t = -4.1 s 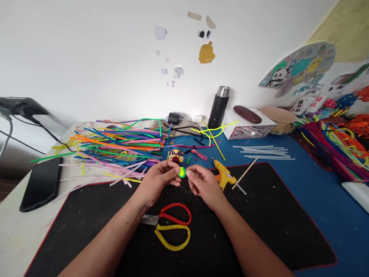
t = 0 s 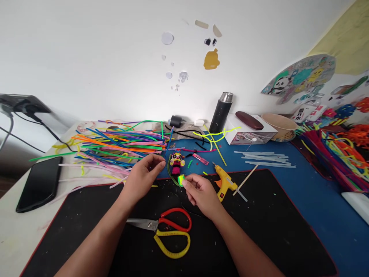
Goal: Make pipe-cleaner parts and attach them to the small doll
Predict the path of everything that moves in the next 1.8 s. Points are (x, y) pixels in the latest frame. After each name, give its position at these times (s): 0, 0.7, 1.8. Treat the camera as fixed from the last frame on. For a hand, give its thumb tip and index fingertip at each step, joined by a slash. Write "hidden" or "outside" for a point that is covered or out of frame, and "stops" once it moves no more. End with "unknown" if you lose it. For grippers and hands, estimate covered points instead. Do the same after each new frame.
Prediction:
green and yellow pipe-cleaner coil: (181, 180) (185, 164) (180, 174)
black pipe cleaner: (170, 172) (172, 164) (172, 167)
left hand: (166, 162)/(164, 164) (173, 164)/(172, 160) (172, 167)/(173, 163)
right hand: (182, 180)/(184, 187) (186, 164)/(188, 172) (181, 172)/(183, 181)

